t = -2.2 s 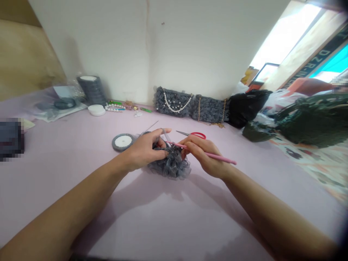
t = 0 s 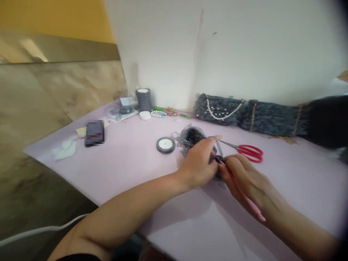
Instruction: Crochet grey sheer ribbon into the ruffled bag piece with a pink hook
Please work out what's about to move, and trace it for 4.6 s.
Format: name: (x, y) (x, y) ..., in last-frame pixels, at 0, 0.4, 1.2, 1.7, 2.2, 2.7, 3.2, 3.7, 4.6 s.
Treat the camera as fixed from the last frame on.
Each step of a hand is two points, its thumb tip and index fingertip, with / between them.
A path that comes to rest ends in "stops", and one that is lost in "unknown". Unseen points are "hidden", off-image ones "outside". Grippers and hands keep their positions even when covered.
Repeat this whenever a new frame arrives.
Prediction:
grey ruffled crochet bag piece: (198, 147) (211, 175) (215, 174) (209, 169) (216, 174) (215, 178) (214, 184) (198, 178) (221, 177)
pink crochet hook: (240, 188) (251, 189) (246, 184) (262, 180) (257, 170) (239, 177) (248, 180) (243, 182) (262, 170)
left hand: (214, 161)/(220, 138) (220, 168)/(224, 148) (228, 161)/(220, 144) (211, 158)/(216, 143) (217, 152)/(218, 149) (226, 158)/(218, 139) (231, 162)/(227, 145) (213, 158)/(218, 148) (230, 165)/(227, 166)
right hand: (221, 167)/(226, 175) (227, 170)/(226, 175) (227, 165)/(231, 172) (238, 164)/(225, 163) (233, 154)/(244, 170) (226, 160)/(234, 172) (230, 165)/(234, 171) (230, 171)/(228, 176) (231, 151)/(237, 168)

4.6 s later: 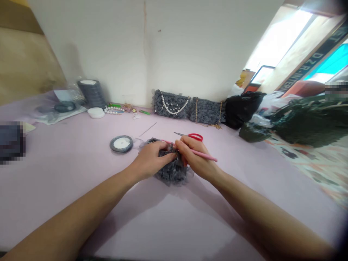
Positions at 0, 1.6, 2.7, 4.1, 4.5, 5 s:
grey ruffled crochet bag piece: (171, 165) hidden (204, 128) (178, 150) stops
pink crochet hook: (196, 152) hidden (246, 123) (198, 146) (197, 147) (195, 147)
grey sheer ribbon spool with white centre: (121, 144) (121, 144) (121, 144) (93, 120) (87, 136) (93, 137)
left hand: (176, 153)/(175, 155) (92, 117)/(87, 109) (72, 141)/(81, 140) (90, 118)/(96, 115) (74, 140)/(87, 129) (83, 142)/(101, 130)

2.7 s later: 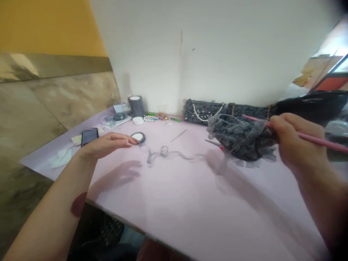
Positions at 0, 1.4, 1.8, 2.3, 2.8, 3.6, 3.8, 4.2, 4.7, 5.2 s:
grey ruffled crochet bag piece: (242, 138) (209, 158) (209, 158) (207, 158) (206, 158) stops
pink crochet hook: (302, 135) (234, 156) (232, 157) (230, 157) (227, 157) (227, 158) (225, 159) stops
grey sheer ribbon spool with white centre: (138, 138) (138, 126) (134, 138) (136, 139) (129, 103) (137, 145) (135, 144) (131, 117) (137, 141) (139, 143)
left hand: (130, 142)/(134, 142) (137, 125)/(140, 123) (126, 141)/(134, 133) (130, 142)/(141, 134) (132, 106)/(134, 109) (142, 152)/(139, 144) (141, 147)/(140, 144) (136, 112)/(139, 111) (143, 145)/(139, 135) (143, 154)/(144, 154)
right hand: (271, 122)/(274, 134) (215, 147)/(221, 156) (214, 147)/(222, 158) (212, 148)/(223, 159) (212, 148)/(222, 159) (210, 149)/(220, 161) stops

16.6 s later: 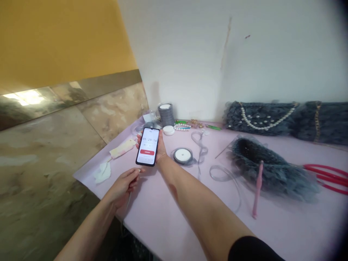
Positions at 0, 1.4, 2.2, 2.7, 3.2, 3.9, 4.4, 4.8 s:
black smartphone: (148, 146) (152, 143) (142, 148) (129, 151) (124, 151) stops
white charging cable: (123, 217) (131, 205) (129, 202) (119, 201) (114, 204) (106, 209) outside outside
left hand: (143, 170)/(145, 171) (150, 161)/(148, 158) (136, 164)/(133, 164) (120, 158)/(123, 158) unknown
right hand: (161, 130)/(143, 132) (165, 129)/(151, 130) (150, 134)/(144, 139) (140, 138)/(137, 143) (143, 138)/(140, 143) (145, 139)/(143, 141) (151, 144)/(151, 146) outside/(321, 174)

